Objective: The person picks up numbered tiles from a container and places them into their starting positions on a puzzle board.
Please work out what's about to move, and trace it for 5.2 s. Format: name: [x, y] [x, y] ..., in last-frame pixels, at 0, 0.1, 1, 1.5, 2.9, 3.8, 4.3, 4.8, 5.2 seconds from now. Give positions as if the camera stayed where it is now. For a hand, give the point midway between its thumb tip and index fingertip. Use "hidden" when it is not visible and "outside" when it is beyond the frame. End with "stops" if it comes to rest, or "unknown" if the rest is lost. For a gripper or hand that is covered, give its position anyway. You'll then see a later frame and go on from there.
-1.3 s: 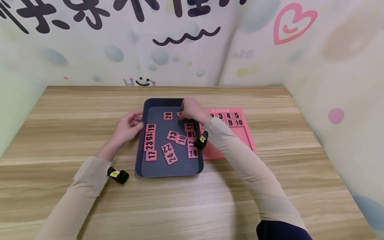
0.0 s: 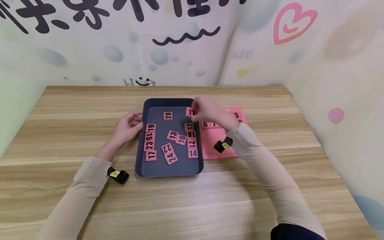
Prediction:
pink number 11 tile: [191, 112] [197, 114] [208, 132] [207, 132] hidden hidden hidden hidden [207, 132]
pink number 12 tile: [190, 126] [190, 126] [190, 126] [190, 126] [185, 127] [182, 126] [182, 122] [207, 124] [220, 132]
right hand: [192, 115] [198, 117] [208, 134] [208, 134] [179, 126] [179, 126] [181, 124] [205, 127] [217, 134]

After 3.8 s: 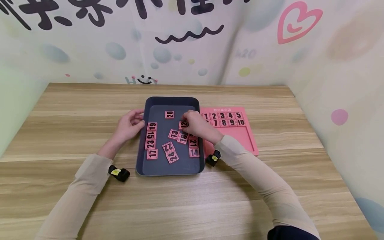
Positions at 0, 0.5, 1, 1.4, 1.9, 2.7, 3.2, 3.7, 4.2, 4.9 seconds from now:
pink number 12 tile: [184, 125] [183, 121] [209, 123] [221, 132] [220, 132] stops
right hand: [180, 125] [183, 123] [206, 126] [219, 134] [220, 136] [220, 135] [197, 123] [176, 129] [173, 134] [176, 133]

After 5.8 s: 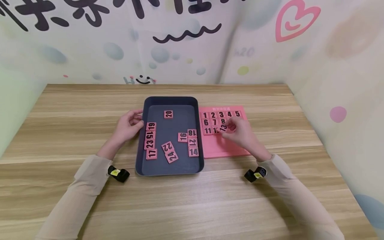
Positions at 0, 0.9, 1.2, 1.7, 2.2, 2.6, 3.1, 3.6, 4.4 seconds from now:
pink number 14 tile: [193, 151] [193, 151] [193, 151] [193, 151] [193, 151] [193, 151] [189, 153] [183, 152] [187, 145]
right hand: [222, 130] [227, 134] [228, 133] [226, 131] [206, 127] [189, 143] [183, 151] [180, 151] [188, 146]

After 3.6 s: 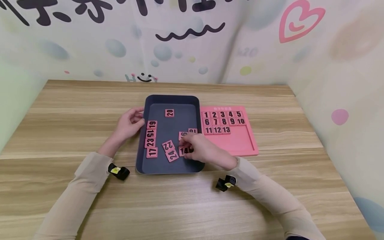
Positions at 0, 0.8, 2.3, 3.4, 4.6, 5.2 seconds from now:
pink number 14 tile: [184, 151] [188, 145] [235, 130] hidden [235, 129] [235, 129]
right hand: [181, 151] [189, 145] [236, 130] [209, 116] [151, 132] [150, 132]

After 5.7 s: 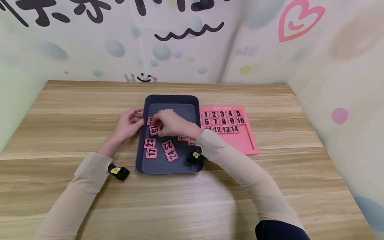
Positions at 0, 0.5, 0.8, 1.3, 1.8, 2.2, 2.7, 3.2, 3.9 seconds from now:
pink number 15 tile: [154, 130] [186, 121] [212, 123] [235, 137] [238, 140] [239, 140] [245, 135] [244, 128] [243, 128]
right hand: [154, 129] [187, 121] [213, 125] [236, 139] [239, 141] [238, 141] [245, 136] [245, 130] [240, 128]

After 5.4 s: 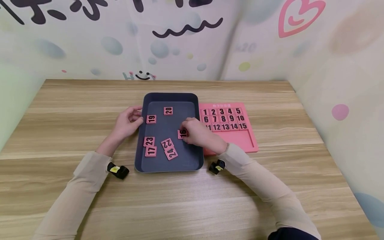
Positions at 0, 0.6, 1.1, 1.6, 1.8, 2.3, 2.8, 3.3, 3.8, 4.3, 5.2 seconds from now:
pink number 16 tile: [182, 133] [196, 132] [214, 140] [212, 139] [210, 139] [209, 136] stops
right hand: [181, 134] [196, 133] [212, 142] [211, 142] [212, 141] [211, 140] [204, 133] [168, 141] [152, 153] [152, 153] [156, 152]

